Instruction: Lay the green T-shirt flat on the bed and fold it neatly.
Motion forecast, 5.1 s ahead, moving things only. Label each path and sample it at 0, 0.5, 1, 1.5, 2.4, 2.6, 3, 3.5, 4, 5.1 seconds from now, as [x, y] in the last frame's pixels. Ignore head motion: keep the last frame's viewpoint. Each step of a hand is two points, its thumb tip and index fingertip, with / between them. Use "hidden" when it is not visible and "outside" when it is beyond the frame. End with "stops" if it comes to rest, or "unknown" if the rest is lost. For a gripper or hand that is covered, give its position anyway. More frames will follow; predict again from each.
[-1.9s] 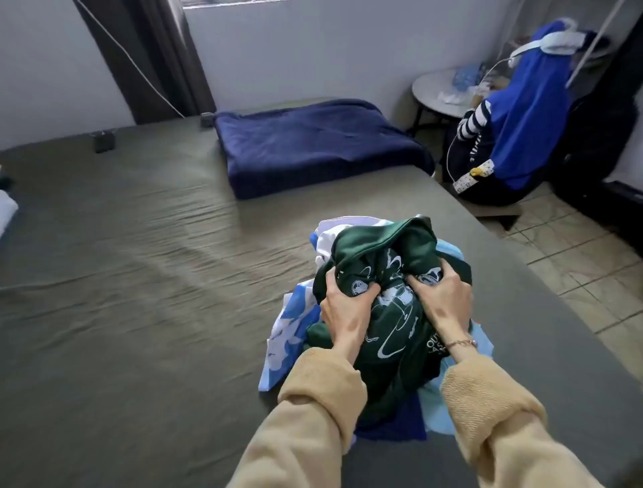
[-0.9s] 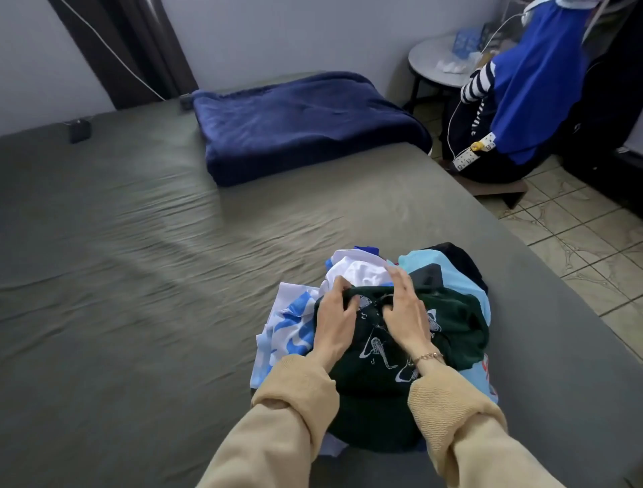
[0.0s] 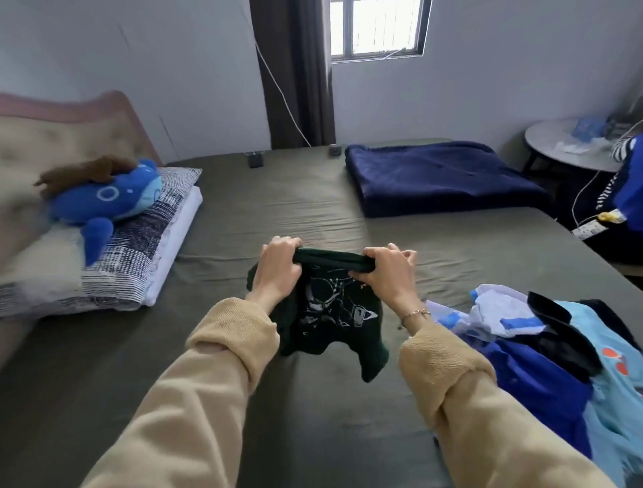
green T-shirt with white print: [327, 305] [275, 325] [280, 315] [259, 315] [258, 282] [245, 265] [246, 316] [265, 313] [275, 236] [301, 339]
left hand: [290, 260]/[301, 253] [224, 271]/[218, 281] [229, 285]/[234, 291] [152, 236]/[159, 243] [214, 229]/[228, 224] [205, 190]/[205, 197] [185, 250]/[182, 240] [203, 261]/[219, 256] [212, 247]/[210, 208] [233, 431]/[241, 416]
right hand: [347, 267]/[358, 264] [315, 261]/[319, 267] [327, 245]/[325, 264] [302, 297]/[319, 301] [279, 226]/[280, 241] [246, 230]/[251, 220] [289, 309]/[303, 308] [310, 263]/[300, 263] [324, 218]/[329, 195] [356, 380]/[364, 365]

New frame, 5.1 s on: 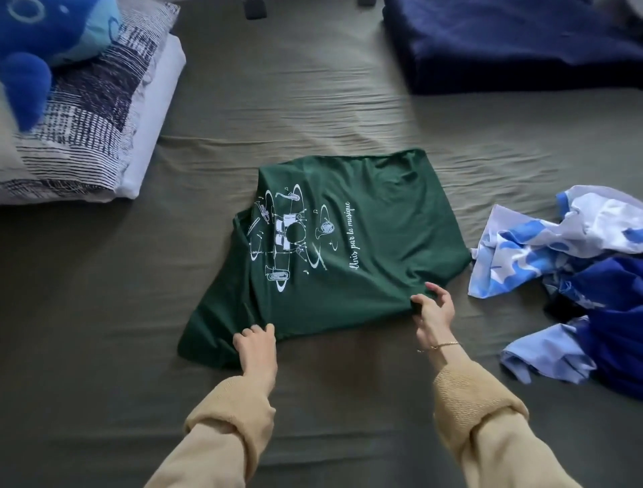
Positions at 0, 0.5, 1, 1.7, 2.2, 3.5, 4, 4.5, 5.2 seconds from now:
green T-shirt with white print: [337, 247] [334, 289] [337, 293] [338, 295] [349, 305] stops
pile of blue, white and black clothes: [588, 277] [588, 277] [588, 277] [588, 277] [588, 277] [637, 293] outside outside outside
right hand: [409, 298]/[422, 282] [437, 351]/[439, 333] [454, 333]/[457, 337] [471, 310]/[475, 313] [494, 351]/[512, 376] [521, 340]/[541, 303] unknown

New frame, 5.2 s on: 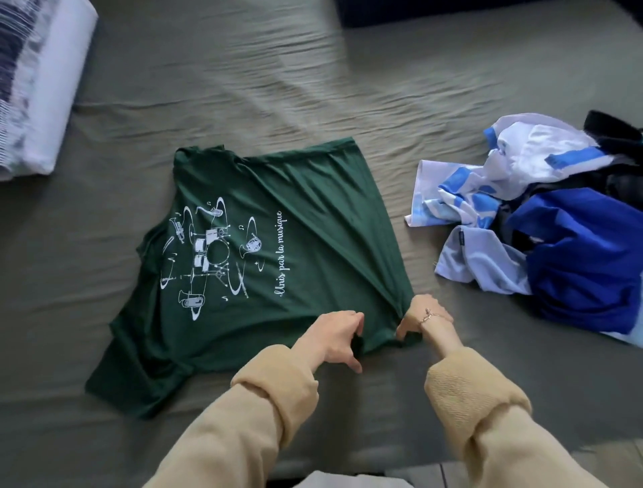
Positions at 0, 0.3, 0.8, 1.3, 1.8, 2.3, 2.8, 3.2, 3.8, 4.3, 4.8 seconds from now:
green T-shirt with white print: [266, 260] [266, 259] [265, 262] [283, 256] [276, 253] [273, 258] [276, 252] [262, 258] [252, 243] [246, 243] [246, 247]
left hand: [360, 368]/[356, 331] [349, 350]/[354, 344] [327, 341]/[337, 339] [120, 349]/[107, 336] [102, 380]/[96, 376] [86, 415]/[88, 402] [149, 243]/[144, 245] [146, 233]/[139, 240] [184, 172]/[197, 178] [171, 164]/[170, 170] [124, 167]/[120, 172]
right hand: [395, 338]/[412, 319] [408, 340]/[410, 343] [410, 327]/[410, 317] [185, 377]/[186, 362] [133, 415]/[143, 391] [145, 421]/[149, 420] [163, 236]/[166, 226] [200, 182]/[192, 158] [183, 154]/[176, 145] [179, 123]/[179, 116] [157, 102]/[167, 102]

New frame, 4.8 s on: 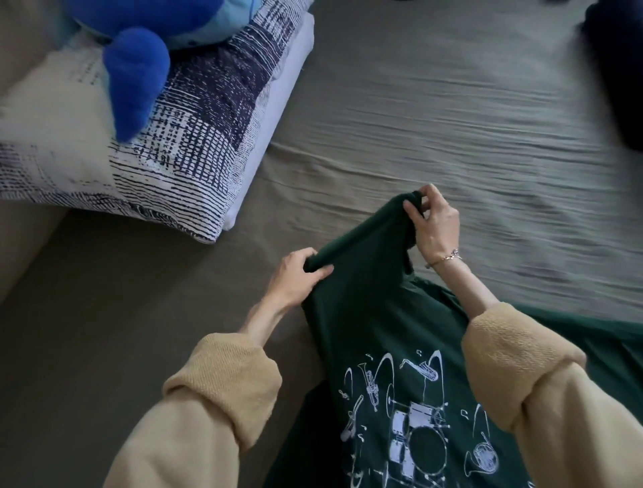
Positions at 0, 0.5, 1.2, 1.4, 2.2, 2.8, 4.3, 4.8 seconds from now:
green T-shirt with white print: [447, 423] [430, 419] [422, 466] [409, 470] outside outside outside [477, 480]
left hand: [331, 265]/[323, 268] [314, 316]/[311, 315] [253, 437]/[246, 434] [220, 458]/[208, 460] outside outside outside outside
right hand: [407, 201]/[415, 201] [335, 315]/[324, 309] [311, 302]/[313, 290] [296, 329]/[294, 309] outside outside outside outside

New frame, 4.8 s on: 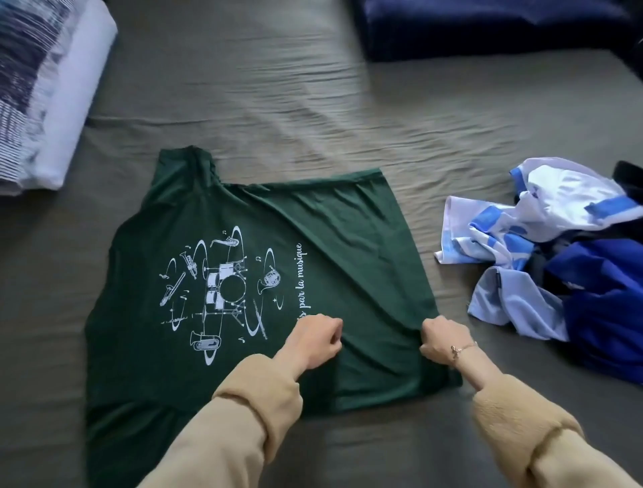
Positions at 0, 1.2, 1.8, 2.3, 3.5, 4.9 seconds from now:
green T-shirt with white print: [276, 297] [317, 274] [329, 270] [322, 270] [288, 290] [286, 300]
left hand: [335, 336]/[336, 336] [344, 176]/[342, 179] [371, 172]/[366, 181] [387, 171]/[382, 175] [401, 244]/[392, 216] [315, 344]/[312, 322]
right hand: [428, 339]/[428, 332] [394, 164]/[402, 173] [375, 182]/[381, 182] [392, 219]/[390, 220] [423, 275]/[442, 273] [377, 404]/[370, 373]

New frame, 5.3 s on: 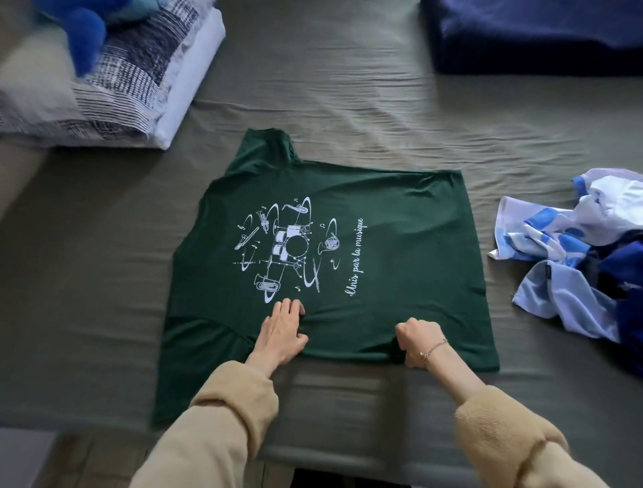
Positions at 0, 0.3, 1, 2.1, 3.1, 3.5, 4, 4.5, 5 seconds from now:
green T-shirt with white print: [332, 262] [330, 261] [328, 237] [311, 227] [332, 258] [329, 263] [332, 250] [327, 230] [331, 229]
left hand: [301, 329]/[302, 310] [255, 317]/[259, 311] [243, 186]/[243, 180] [260, 136]/[257, 125] [251, 277]/[244, 252] [270, 359]/[268, 320] [247, 309]/[251, 300] [247, 243]/[257, 243] [340, 250]/[333, 242]
right hand: [414, 348]/[403, 336] [393, 348]/[392, 335] [297, 184]/[297, 177] [275, 143]/[276, 129] [327, 280]/[325, 250] [356, 350]/[356, 321] [415, 321]/[404, 323] [457, 278]/[456, 274] [467, 259]/[477, 256]

